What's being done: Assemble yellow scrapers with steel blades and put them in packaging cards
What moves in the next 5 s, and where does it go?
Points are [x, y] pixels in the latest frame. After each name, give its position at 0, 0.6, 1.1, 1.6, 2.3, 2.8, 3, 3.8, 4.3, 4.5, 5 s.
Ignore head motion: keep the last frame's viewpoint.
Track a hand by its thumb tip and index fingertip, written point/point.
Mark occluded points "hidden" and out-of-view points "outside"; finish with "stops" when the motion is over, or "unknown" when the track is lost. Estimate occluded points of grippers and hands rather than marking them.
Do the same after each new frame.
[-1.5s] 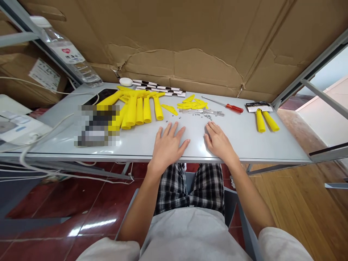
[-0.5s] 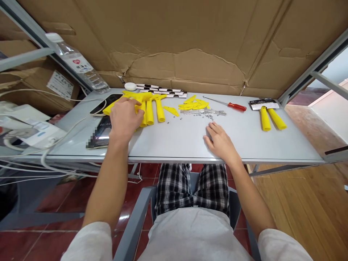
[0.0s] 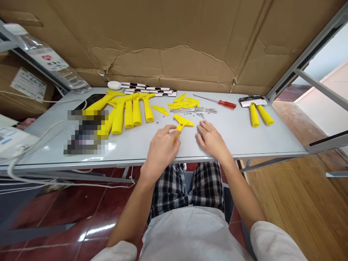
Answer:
yellow scraper handle: [180, 128] [184, 136] [188, 133] stops
steel scraper blade: hidden hidden hidden hidden hidden hidden hidden hidden [208, 100] [203, 99] [192, 109]
left hand: [175, 137]/[181, 132] [182, 137]/[185, 130] [188, 137]/[190, 128] [173, 131]/[175, 125] [175, 133]/[176, 132] [179, 132]/[178, 126] [178, 131]/[178, 127] [177, 103]/[178, 104] [178, 108]/[180, 111] [178, 107]/[182, 107] [181, 116]/[182, 111]
right hand: [197, 134]/[196, 128] [199, 133]/[196, 130] [199, 133]/[196, 129] [202, 135]/[197, 129] [201, 135]/[196, 129] [200, 134]/[196, 129] [201, 134]/[197, 130] [216, 115]/[212, 108] [215, 104]/[217, 103] [209, 104]/[213, 103] [199, 112]/[202, 111]

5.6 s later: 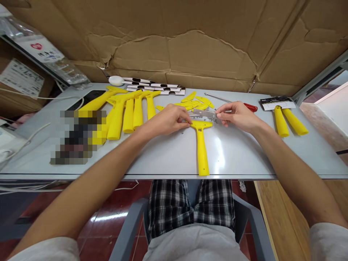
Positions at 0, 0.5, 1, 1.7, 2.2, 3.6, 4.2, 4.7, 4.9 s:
steel scraper blade: [203, 115] [202, 120] [199, 118] [200, 120] stops
left hand: [190, 125]/[191, 126] [192, 126]/[196, 121] [190, 122]/[194, 118] [192, 126]/[196, 121] [192, 126]/[194, 123] [191, 125]/[190, 126] [192, 123]/[191, 125] [191, 124]/[191, 123] [191, 124]/[191, 122]
right hand: [212, 118]/[216, 116] [205, 123]/[209, 122] [206, 118]/[208, 118] [207, 121]/[208, 121] [209, 121]/[208, 123] [211, 129]/[206, 125] stops

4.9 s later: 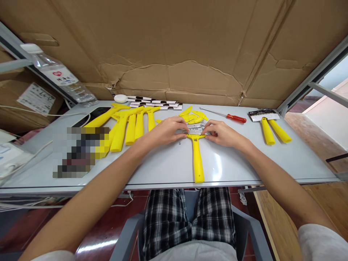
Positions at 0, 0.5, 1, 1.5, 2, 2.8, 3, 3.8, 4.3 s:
yellow plastic clamp plate: [159, 121] [159, 121] [159, 121] [159, 121] [167, 121] [182, 121] [195, 127] stops
left hand: [187, 136]/[188, 134] [179, 126]/[183, 125] [173, 123]/[175, 123] [172, 124]/[174, 123] unknown
right hand: [207, 137]/[201, 135] [212, 128]/[207, 128] [221, 125]/[217, 125] [221, 126]/[217, 125] [221, 126]/[217, 125] [206, 126]/[204, 126] [197, 131]/[197, 130] [203, 130]/[204, 126] [204, 134]/[203, 128]

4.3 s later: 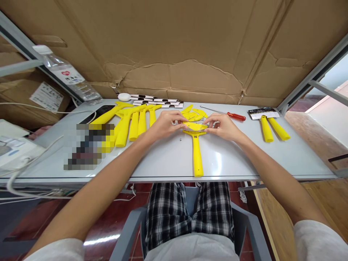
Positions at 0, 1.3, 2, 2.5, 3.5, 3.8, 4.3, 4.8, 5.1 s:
left hand: [188, 126]/[188, 123] [187, 125]/[188, 124] [188, 121]/[187, 121] [188, 127]/[189, 124] [187, 129]/[188, 127] [187, 129]/[188, 128] [186, 130]/[187, 129] stops
right hand: [204, 131]/[203, 126] [206, 129]/[203, 128] [204, 132]/[201, 125] [205, 132]/[202, 128] [205, 132]/[202, 131] stops

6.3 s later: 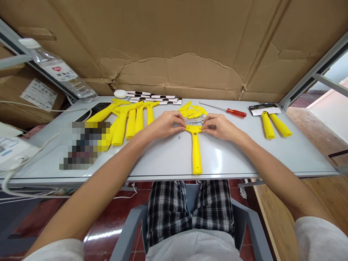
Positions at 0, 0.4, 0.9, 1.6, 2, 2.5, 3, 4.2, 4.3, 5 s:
small metal screw: hidden hidden hidden hidden hidden hidden [211, 127] [189, 122] [189, 123] [189, 125]
left hand: [186, 128]/[185, 130] [185, 127]/[185, 128] [175, 138]/[179, 133] [177, 146]/[178, 136] [177, 146]/[178, 136] [177, 146]/[178, 136] [177, 146]/[179, 136] [178, 146]/[180, 137] [178, 145]/[180, 137] [180, 131]/[185, 130]
right hand: [203, 131]/[201, 130] [204, 130]/[202, 129] [214, 134]/[210, 125] [208, 147]/[212, 131] unknown

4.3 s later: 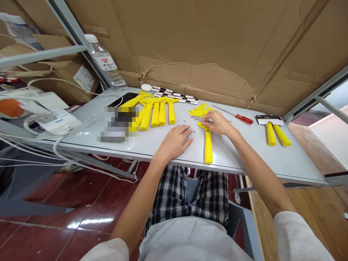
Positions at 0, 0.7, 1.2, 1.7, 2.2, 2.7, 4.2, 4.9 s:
yellow plastic clamp plate: [203, 126] [203, 126] [203, 126] [203, 126] [203, 126] [203, 126] [205, 127] [210, 131]
small metal screw: [203, 121] [203, 123] [203, 124] [202, 125] [203, 125] [203, 125] [203, 126] [209, 127]
left hand: [191, 138]/[193, 132] [195, 127]/[198, 127] [194, 127]/[198, 126] [195, 127]/[198, 127] [195, 131]/[197, 127] [190, 135]/[191, 130] [215, 141]/[210, 137] [203, 142]/[205, 132]
right hand: [204, 123]/[202, 124] [205, 122]/[202, 124] [210, 123]/[202, 125] [210, 123]/[202, 125] [222, 133]/[222, 123] [223, 140]/[222, 130] [227, 120]/[224, 121] [223, 125]/[220, 125]

